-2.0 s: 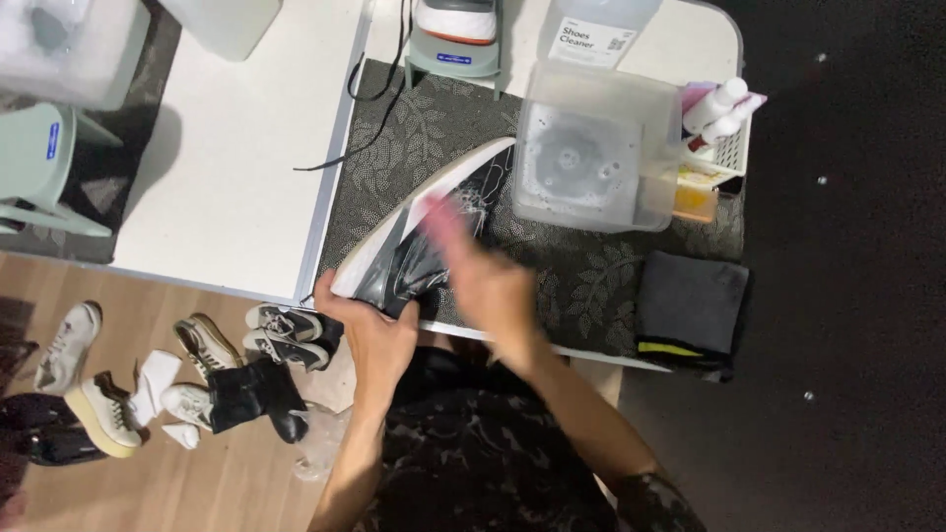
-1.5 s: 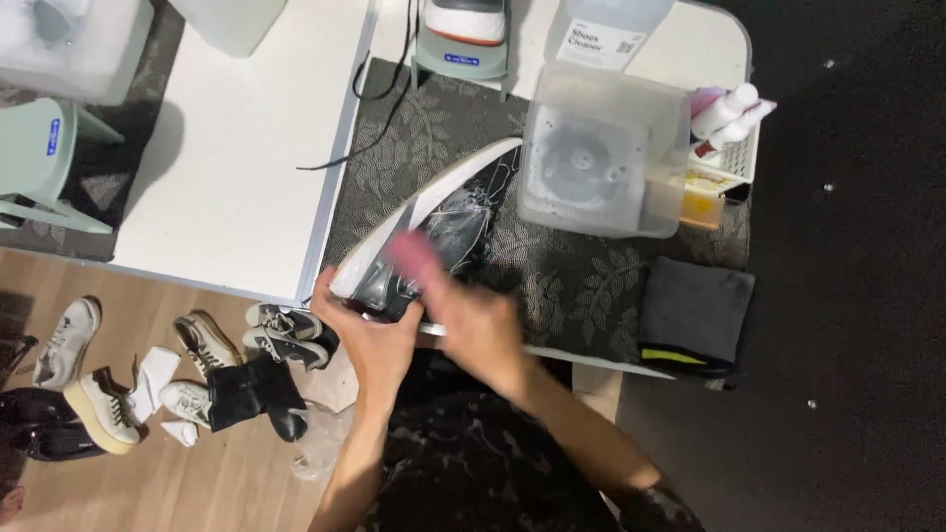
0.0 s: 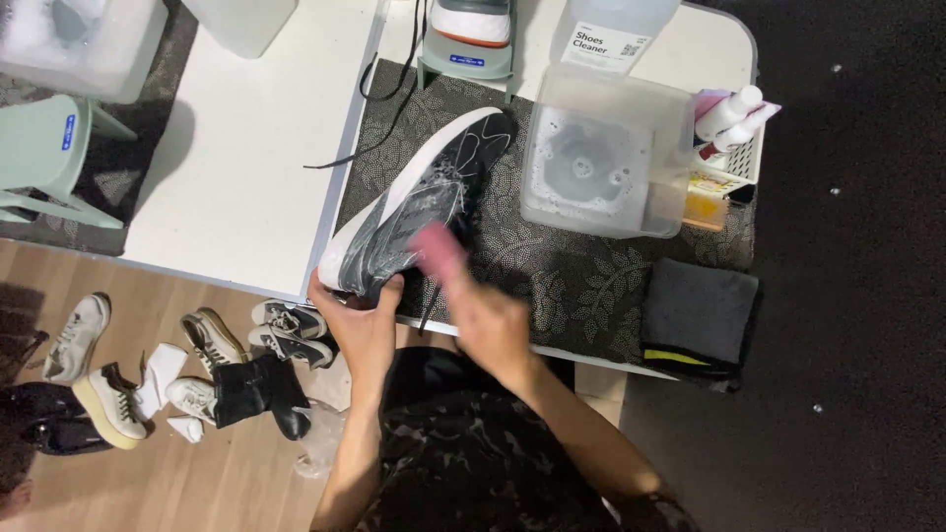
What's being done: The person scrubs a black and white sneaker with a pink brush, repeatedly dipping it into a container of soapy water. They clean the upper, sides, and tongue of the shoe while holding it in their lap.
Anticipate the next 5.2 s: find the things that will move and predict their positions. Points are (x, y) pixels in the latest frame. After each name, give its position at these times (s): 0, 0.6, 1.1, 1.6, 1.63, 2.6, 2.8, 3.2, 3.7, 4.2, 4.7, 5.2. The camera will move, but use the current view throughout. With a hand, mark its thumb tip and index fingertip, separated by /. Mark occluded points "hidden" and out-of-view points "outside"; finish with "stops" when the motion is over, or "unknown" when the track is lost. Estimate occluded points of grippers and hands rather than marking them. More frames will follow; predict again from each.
black and white sneaker: (417, 210) (424, 224) (423, 223) (366, 212) (369, 210) (460, 170) (480, 164) (481, 170) (452, 193) (490, 177) (514, 200) (452, 203)
pink brush: (440, 254) (401, 284) (380, 292) (481, 222) (490, 226) (524, 217) (482, 238) (478, 224) (529, 203) (480, 244) (531, 253) (476, 288)
left hand: (401, 279)/(322, 265) (412, 294)/(311, 261) (392, 298)/(300, 263) (311, 227)/(283, 244) (310, 217)/(286, 236) (407, 202)/(433, 195) (403, 195)/(450, 197) (410, 205)/(453, 185) (386, 208)/(423, 218) (436, 222)/(465, 222) (444, 173)/(490, 178) (409, 258)/(447, 213)
right hand: (456, 277)/(446, 243) (431, 302)/(419, 282) (416, 311)/(401, 292) (501, 263)/(499, 225) (511, 264)/(511, 223) (554, 226)/(539, 239) (508, 228)/(514, 245) (489, 213)/(513, 233) (523, 191)/(538, 214) (501, 217)/(515, 244) (532, 235)/(543, 247) (490, 267)/(511, 276)

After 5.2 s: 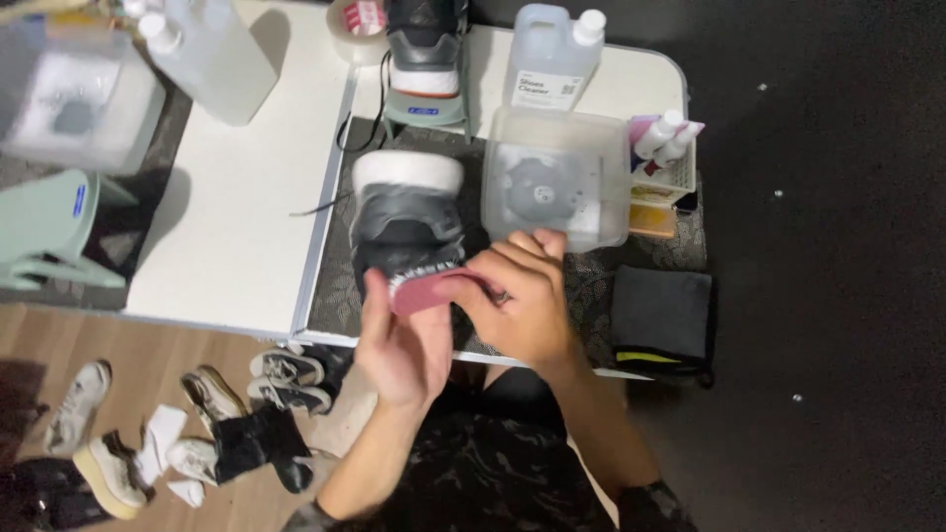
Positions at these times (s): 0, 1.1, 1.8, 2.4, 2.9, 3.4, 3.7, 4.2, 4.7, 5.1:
black and white sneaker: (408, 222) (432, 222) (419, 211) (425, 205) (428, 240) (420, 261) (424, 265) (426, 265) (426, 268) (425, 260)
pink brush: (430, 290) (462, 182) (474, 213) (462, 248) (569, 191) (545, 205) (534, 200) (537, 168) (556, 166) (571, 172)
left hand: (374, 271)/(405, 231) (435, 282)/(451, 250) (418, 273)/(431, 239) (412, 272)/(426, 243) (404, 241)/(402, 220) (423, 362)/(438, 330) (447, 361)/(439, 326) (418, 268)/(414, 260) (413, 279)/(403, 270) (393, 271)/(375, 259)
right hand: (440, 270)/(461, 279) (489, 146)/(525, 207) (511, 185)/(529, 239) (511, 217)/(512, 269) (610, 175)/(592, 240) (569, 204)/(569, 212) (555, 209)/(556, 207) (581, 185)/(568, 182) (575, 181)/(585, 175) (583, 185)/(584, 200)

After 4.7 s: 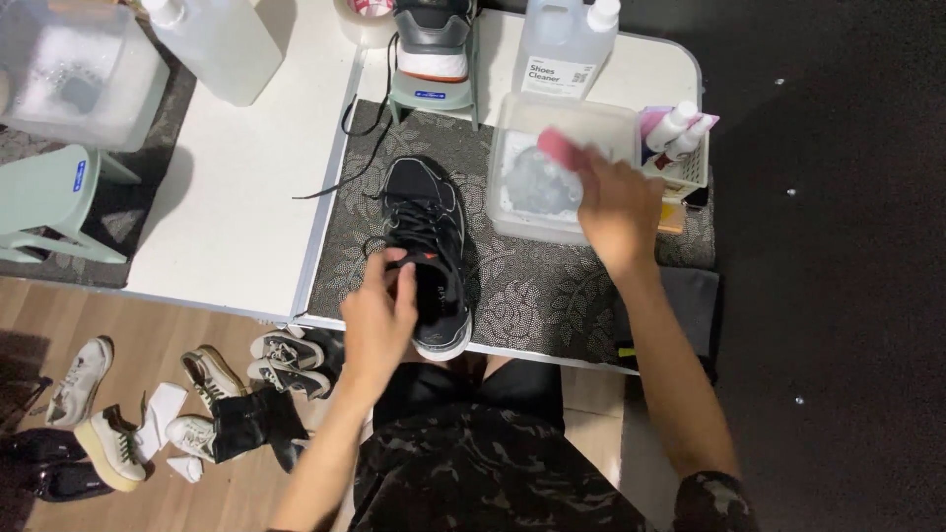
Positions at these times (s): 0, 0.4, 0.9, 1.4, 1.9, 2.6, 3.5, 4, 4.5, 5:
black and white sneaker: (427, 254) (426, 247) (381, 270) (479, 273) (501, 267) (501, 268) (500, 265) (487, 268) (500, 272) (500, 270)
pink brush: (563, 152) (579, 158) (552, 190) (542, 215) (465, 271) (468, 260) (470, 268) (501, 252) (468, 280) (468, 281)
left hand: (414, 266)/(404, 256) (394, 256)/(376, 244) (352, 266)/(336, 253) (462, 256)/(453, 243) (453, 253)/(472, 248) (456, 252)/(475, 241) (450, 251)/(465, 234) (474, 273)/(481, 254) (453, 262)/(470, 248) (448, 259)/(470, 244)
right hand: (582, 168)/(592, 162) (590, 172)/(591, 188) (569, 199)/(578, 203) (547, 224)/(562, 230) (470, 286)/(475, 252) (486, 285)/(489, 247) (492, 298)/(487, 269) (513, 284)/(519, 251) (488, 304)/(484, 273) (483, 302)/(486, 266)

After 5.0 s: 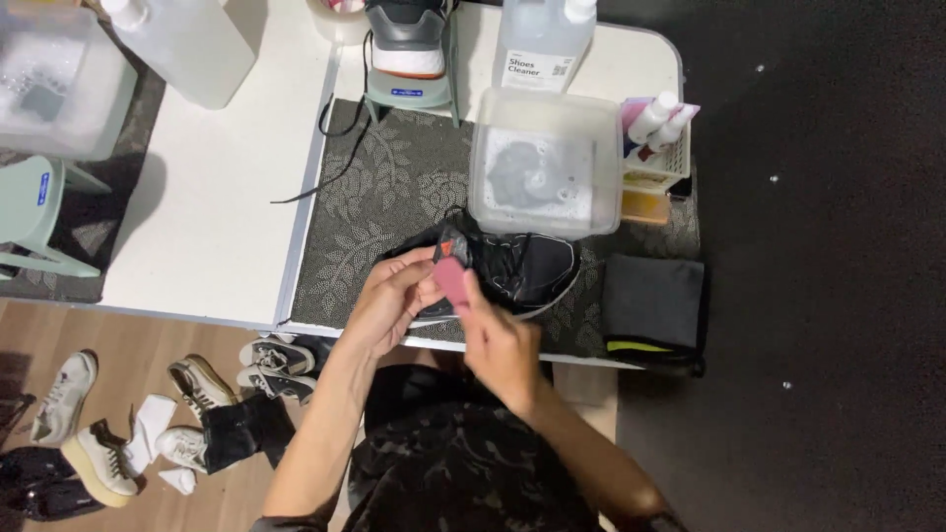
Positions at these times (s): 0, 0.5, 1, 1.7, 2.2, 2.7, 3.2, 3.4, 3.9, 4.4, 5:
black and white sneaker: (485, 270) (487, 270) (483, 273) (471, 298) (477, 296) (473, 297) (474, 292) (478, 293) (479, 289) (477, 285) (481, 275)
pink brush: (452, 284) (467, 266) (482, 290) (459, 288) (469, 283) (455, 291) (453, 290) (462, 275) (486, 235) (451, 295) (476, 259)
left hand: (431, 263)/(452, 246) (429, 256)/(449, 240) (438, 264)/(456, 253) (454, 263)/(457, 262) (448, 265)/(454, 269) (451, 263)/(453, 274) (449, 268)/(461, 265) (444, 269)/(460, 265) (443, 264)/(458, 262) (447, 256)/(454, 270) (443, 256)/(456, 259)
right hand: (468, 304)/(470, 268) (477, 297)/(481, 266) (496, 310)/(498, 286) (481, 273)/(490, 271) (493, 262)/(498, 265) (476, 266)/(482, 268) (474, 259)/(482, 270) (478, 254)/(487, 258) (490, 237)/(513, 227) (463, 281)/(485, 268) (489, 243)/(507, 239)

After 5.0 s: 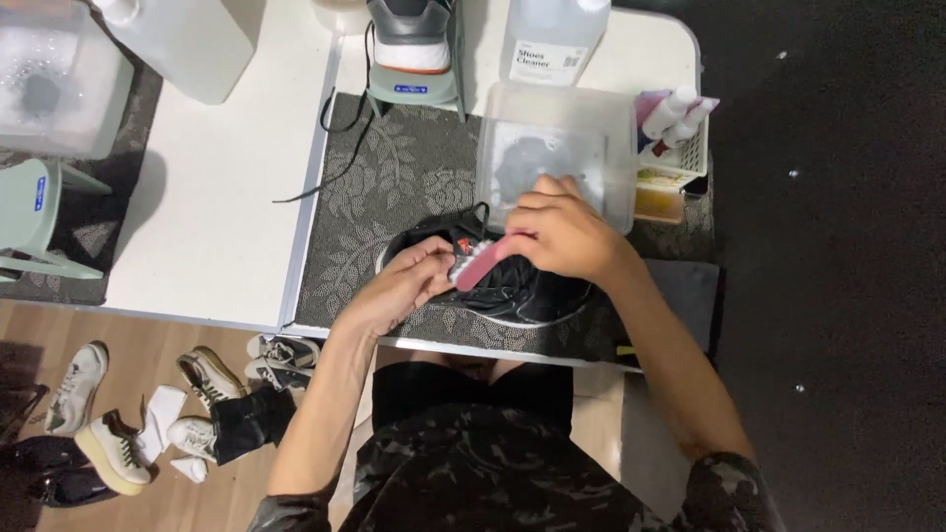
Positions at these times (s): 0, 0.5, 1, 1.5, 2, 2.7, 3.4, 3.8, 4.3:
pink brush: (482, 262) (508, 221) (482, 277) (473, 287) (476, 246) (473, 246) (454, 292) (470, 255) (512, 197)
left hand: (448, 259)/(462, 261) (453, 244)/(476, 257) (450, 250)/(473, 263) (451, 259)/(472, 263) (453, 271)/(478, 245) (440, 303)/(476, 255) (439, 303)/(475, 249) (437, 309)/(464, 259) (456, 272)/(475, 263)
right hand: (496, 246)/(514, 241) (511, 223)/(534, 221) (500, 264)/(525, 262) (491, 275)/(509, 272) (492, 234)/(501, 236) (480, 228)/(495, 237) (478, 261)/(490, 266) (485, 236)/(490, 247) (533, 218)/(556, 249)

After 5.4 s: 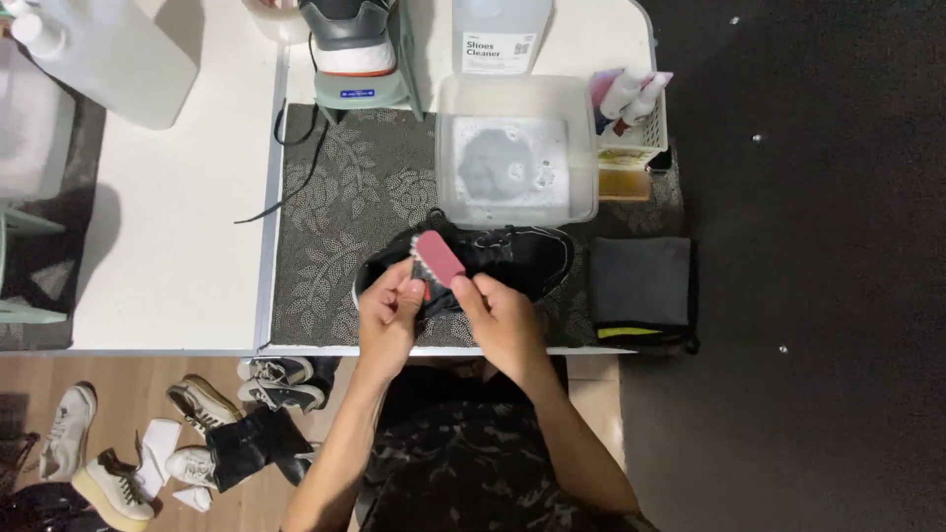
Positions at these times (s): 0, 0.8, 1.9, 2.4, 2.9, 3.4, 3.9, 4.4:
black and white sneaker: (470, 266) (466, 278) (471, 277) (418, 295) (359, 303) (377, 239) (379, 246) (384, 255)
pink brush: (440, 262) (460, 264) (461, 274) (554, 195) (501, 158) stops
left hand: (416, 282)/(428, 256) (435, 261)/(447, 263) (431, 269)/(445, 255) (369, 286)/(378, 283) (279, 366)/(288, 332) (363, 276)/(349, 263) (371, 294)/(367, 259) (360, 225)/(346, 232)
right hand: (459, 279)/(478, 319) (474, 277)/(497, 318) (480, 289)/(505, 331) (574, 217)/(578, 254) (506, 166)/(526, 175) (514, 173)/(525, 191) (530, 172)/(535, 177) (515, 163)/(534, 161)

